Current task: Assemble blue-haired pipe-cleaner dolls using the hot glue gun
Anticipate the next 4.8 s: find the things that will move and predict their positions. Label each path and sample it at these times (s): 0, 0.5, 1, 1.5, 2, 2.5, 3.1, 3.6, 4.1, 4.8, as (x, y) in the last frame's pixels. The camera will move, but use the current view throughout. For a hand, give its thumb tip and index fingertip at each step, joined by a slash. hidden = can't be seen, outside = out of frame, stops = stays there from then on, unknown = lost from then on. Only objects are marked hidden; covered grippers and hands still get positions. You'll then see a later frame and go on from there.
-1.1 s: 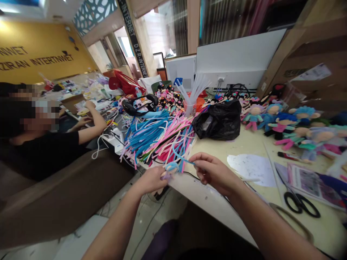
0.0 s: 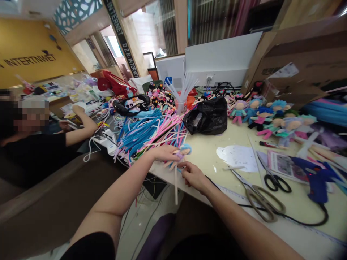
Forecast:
blue-haired doll in purple dress: (181, 155) (182, 135) (182, 137) (193, 137) (229, 146) (222, 134) (219, 136) (230, 134) (243, 139) (233, 134)
light blue pipe cleaner: (178, 160) (187, 169) (200, 185) (284, 199) (242, 173) (303, 214) stops
pale lavender pipe cleaner: hidden hidden hidden hidden hidden hidden (332, 69) outside outside hidden
left hand: (179, 159)/(178, 160) (182, 137)/(181, 138) (185, 141)/(187, 143) (198, 141)/(199, 139) (237, 151)/(236, 151) (227, 134)/(227, 137) (224, 136)/(224, 139) (235, 135)/(235, 137) (249, 141)/(246, 144) (240, 136)/(239, 137)
right hand: (183, 174)/(178, 167) (200, 195)/(192, 184) (231, 215)/(218, 197) outside/(342, 243) (261, 182)/(251, 177) (258, 145)/(255, 141) (344, 63)/(341, 75) outside outside outside

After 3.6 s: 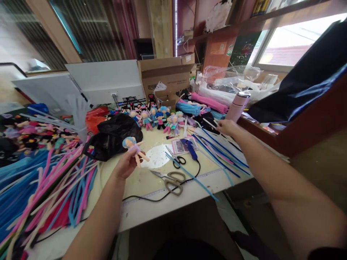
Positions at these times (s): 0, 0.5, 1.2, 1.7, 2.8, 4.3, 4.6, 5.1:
blue-haired doll in purple dress: (134, 149) (145, 148) (138, 148) (139, 149) (142, 149) stops
pale lavender pipe cleaner: (216, 127) (215, 157) (258, 180) hidden hidden hidden hidden hidden
left hand: (137, 148)/(140, 149) (147, 148)/(150, 150) (142, 147)/(145, 146) (143, 149)/(145, 148) (146, 150)/(148, 153) stops
right hand: (216, 128)/(218, 129) (207, 155)/(202, 152) (228, 166)/(226, 167) (206, 129)/(216, 125) (204, 124)/(214, 120) (211, 126)/(212, 125) (209, 127)/(212, 125) (204, 129)/(214, 124)

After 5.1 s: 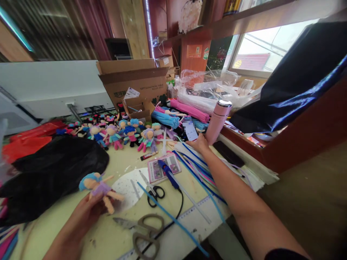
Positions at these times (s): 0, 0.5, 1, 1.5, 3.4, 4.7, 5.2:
right hand: (187, 142)/(198, 135) (189, 139)/(197, 133) (193, 145)/(200, 137) (193, 146)/(197, 139) (286, 207)/(281, 199) (194, 141)/(195, 125) (193, 139)/(194, 123)

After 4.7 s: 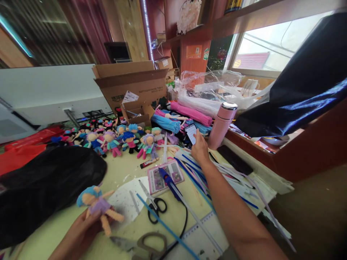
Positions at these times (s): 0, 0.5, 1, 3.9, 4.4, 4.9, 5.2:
left hand: (105, 206)/(112, 200) (106, 206)/(110, 205) (105, 208)/(110, 207) (100, 219)/(107, 216) unknown
right hand: (196, 146)/(197, 129) (195, 144)/(196, 127) (198, 145)/(202, 129) (198, 145)/(202, 128) (199, 143)/(205, 127) (196, 145)/(199, 127) (199, 143)/(204, 126)

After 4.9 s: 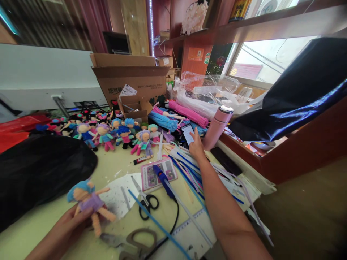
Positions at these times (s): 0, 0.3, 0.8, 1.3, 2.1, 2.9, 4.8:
right hand: (191, 144)/(195, 127) (194, 143)/(200, 127) (194, 144)/(199, 129) (192, 146)/(195, 129) (194, 147)/(198, 133) (198, 143)/(203, 132) unknown

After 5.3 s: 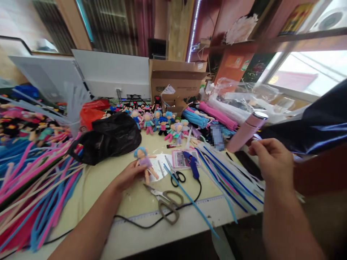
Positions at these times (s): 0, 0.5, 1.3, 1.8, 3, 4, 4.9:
light blue pipe cleaner: (191, 200) (183, 196) (184, 186) (184, 184) (192, 198) stops
blue hot glue gun: (192, 162) (192, 162) (192, 162) (192, 162) (190, 160) (194, 155) (190, 153)
left hand: (148, 165)/(152, 159) (148, 167)/(153, 162) (146, 165)/(151, 163) (141, 160)/(148, 163) (142, 159)/(147, 163) (143, 159)/(148, 162) (145, 157)/(148, 161)
right hand: (252, 142)/(254, 146) (181, 221)/(190, 233) (180, 185)/(178, 181) (180, 186)/(178, 182) (184, 163)/(187, 157) (189, 156)/(190, 159) (188, 155)/(188, 157)

